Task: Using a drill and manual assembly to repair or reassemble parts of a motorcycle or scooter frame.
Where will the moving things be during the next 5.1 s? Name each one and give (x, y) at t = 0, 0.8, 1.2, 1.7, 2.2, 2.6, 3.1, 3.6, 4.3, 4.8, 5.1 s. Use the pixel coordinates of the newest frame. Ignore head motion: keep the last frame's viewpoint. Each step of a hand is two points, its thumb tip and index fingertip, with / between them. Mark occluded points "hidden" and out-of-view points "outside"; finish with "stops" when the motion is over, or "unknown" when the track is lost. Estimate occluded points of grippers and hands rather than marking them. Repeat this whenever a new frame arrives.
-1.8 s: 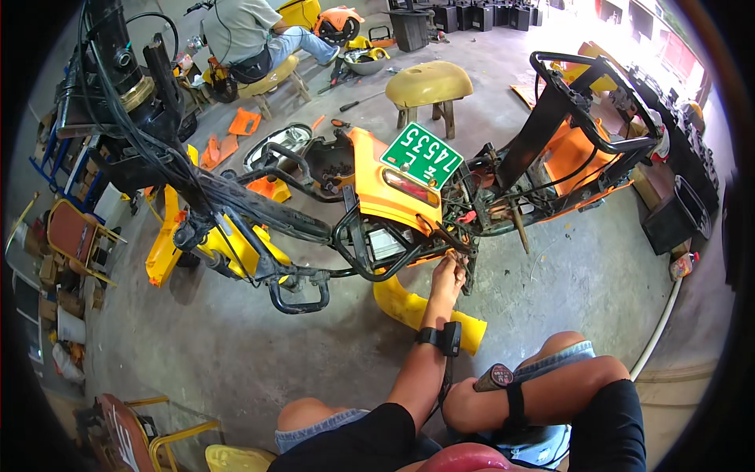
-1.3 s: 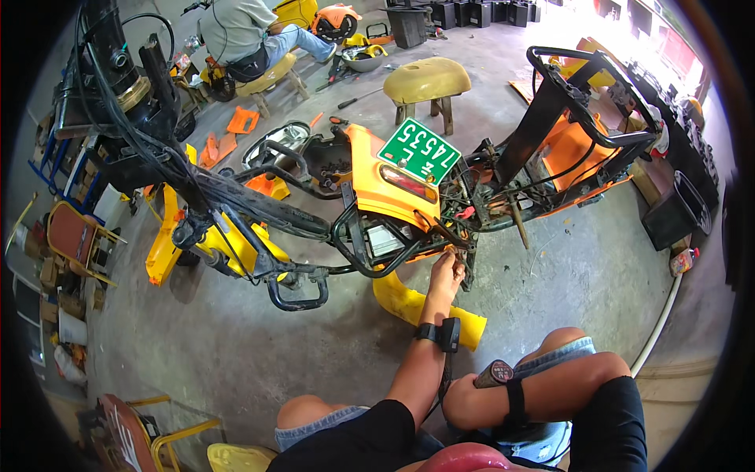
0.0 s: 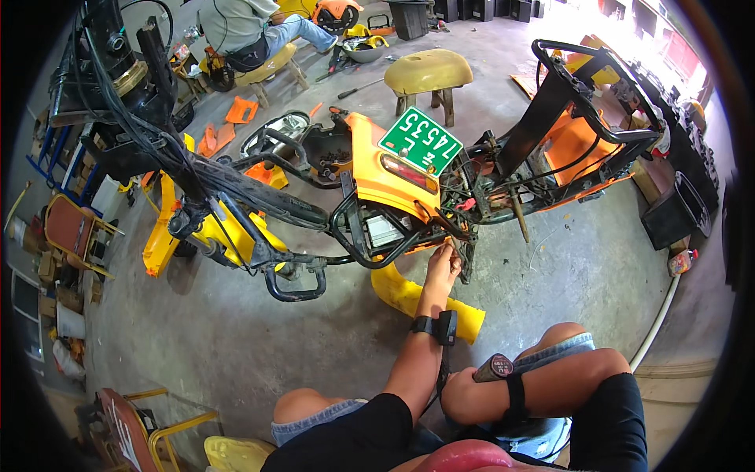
blue cordless drill: (494, 368) (493, 370) (495, 370) (493, 369) (496, 364) (463, 327) (460, 308) (464, 301) stops
left hand: (449, 242)/(453, 245) (450, 242)/(454, 247) (453, 242)/(456, 246) (450, 241)/(454, 244) (454, 245)/(460, 248) (436, 264)/(446, 278) (458, 260)/(466, 270) (462, 253)/(468, 264) (463, 248)/(468, 257) stops
right hand: (467, 413)/(455, 395) (472, 414)/(456, 395) (472, 412)/(455, 394) (470, 411)/(454, 393) (474, 405)/(464, 390) (482, 331)/(468, 303) (484, 306)/(467, 277) (487, 306)/(477, 273) (485, 298)/(476, 272) (478, 299)/(475, 277) (480, 299)/(475, 271)

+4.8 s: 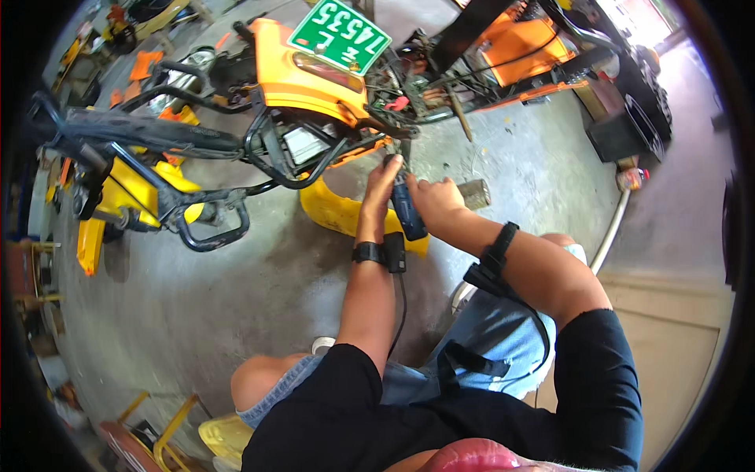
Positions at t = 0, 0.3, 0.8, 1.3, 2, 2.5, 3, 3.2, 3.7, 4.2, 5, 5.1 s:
blue cordless drill: (407, 206) (407, 208) (405, 207) (402, 205) (406, 203) (407, 202) (405, 204) (405, 202) (399, 209) (433, 254) (556, 193) (551, 202)
left hand: (395, 156)/(400, 163) (393, 158)/(398, 165) (396, 159)/(401, 165) (394, 158)/(400, 163) (396, 156)/(401, 163) (396, 155)/(401, 164) (395, 155)/(400, 164) (394, 155)/(400, 163) (390, 158)/(399, 168) (414, 184)/(409, 203) (413, 184)/(415, 185) (415, 187)/(419, 185)
right hand: (421, 207)/(415, 183) (424, 207)/(414, 176) (426, 211)/(414, 175) (425, 209)/(411, 173) (425, 206)/(413, 173) (428, 206)/(414, 172) (426, 204)/(413, 172) (426, 204)/(412, 172) (419, 215)/(407, 177) (450, 263)/(446, 253) (568, 214)/(566, 195) (559, 221)/(560, 204)

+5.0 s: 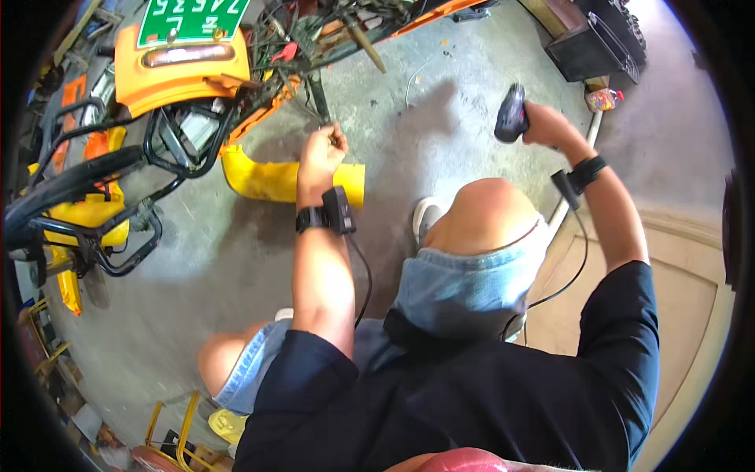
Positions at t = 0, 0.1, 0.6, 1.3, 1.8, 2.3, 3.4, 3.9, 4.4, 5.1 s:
blue cordless drill: (512, 116) (513, 124) (503, 117) (483, 129) (490, 95) stops
small dark screw: (334, 137) (346, 144) (363, 125) (388, 99) hidden hidden hidden hidden hidden hidden
left hand: (340, 130)/(343, 131) (344, 133)/(348, 129) (348, 131)/(348, 122) (370, 106)/(373, 104) (377, 110)/(379, 105) (322, 38)/(315, 29) (327, 49)/(327, 40) (348, 44)/(346, 35) stops
right hand: (529, 139)/(525, 117) (521, 147)/(520, 128) (500, 149)/(504, 115) (488, 162)/(484, 123) (393, 115)/(394, 106) (354, 77)/(351, 78) (346, 60)/(341, 59) (364, 60)/(364, 60) (370, 53)/(358, 52) (366, 54)/(354, 55)

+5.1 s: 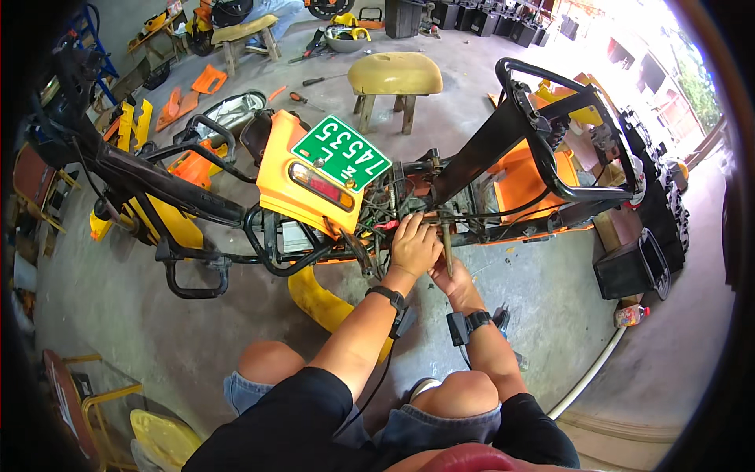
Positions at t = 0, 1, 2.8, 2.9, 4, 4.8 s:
left hand: (436, 236)/(434, 228) (433, 234)/(435, 226) (431, 229)/(432, 223) (432, 228)/(433, 223) (430, 227)/(427, 222) (427, 224)/(420, 216)
right hand: (443, 244)/(433, 241) (439, 244)/(435, 248) (485, 296)/(482, 293) (494, 306)/(492, 299) (445, 335)/(460, 306) (451, 305)/(454, 281)

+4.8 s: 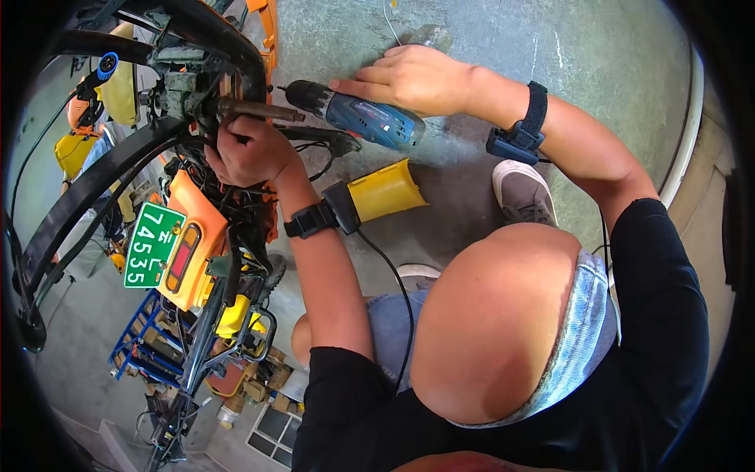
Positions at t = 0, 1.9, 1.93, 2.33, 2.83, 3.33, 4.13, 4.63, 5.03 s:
blue cordless drill: (360, 116) (362, 128) (361, 129) (365, 114) (366, 117) (368, 142) (332, 172) (329, 176) (324, 177)
left hand: (230, 122)/(226, 118) (227, 124)/(227, 119) (227, 124)/(227, 119) (227, 123)/(227, 117) (230, 123)/(227, 119) (246, 155)/(230, 151) (227, 160)/(225, 156) (231, 166)/(210, 166) (236, 165)/(216, 165)
right hand: (387, 98)/(341, 84) (374, 103)/(330, 97) (374, 104)/(329, 97) (377, 86)/(331, 85) (374, 82)/(328, 81) (374, 94)/(328, 85) (382, 96)/(333, 84) stops

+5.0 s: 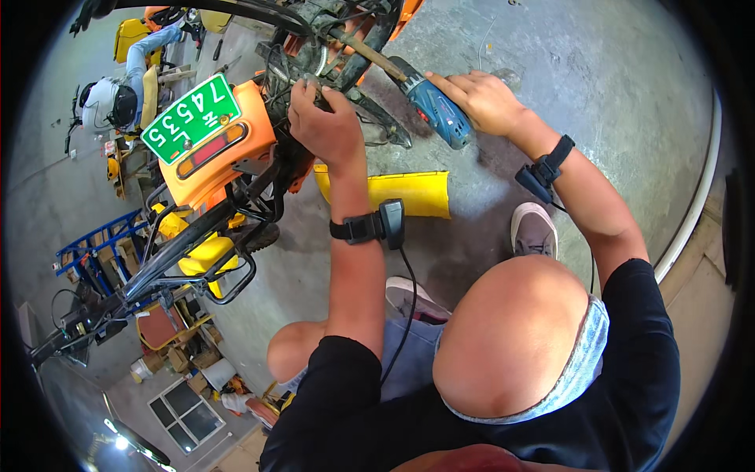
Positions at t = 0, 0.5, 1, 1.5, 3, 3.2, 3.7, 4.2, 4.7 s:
left hand: (321, 93)/(305, 83) (306, 93)/(307, 84) (327, 92)/(312, 80) (311, 95)/(309, 85) (379, 63)/(397, 51) (377, 64)/(391, 52) (378, 62)/(396, 57) (377, 59)/(395, 52) (362, 68)/(381, 63)
right hand: (459, 105)/(431, 75) (460, 106)/(431, 75) (459, 106)/(431, 75) (460, 107)/(431, 76) (461, 96)/(435, 71) (457, 103)/(433, 77) (453, 109)/(430, 80) (442, 122)/(426, 77) (450, 116)/(427, 79)

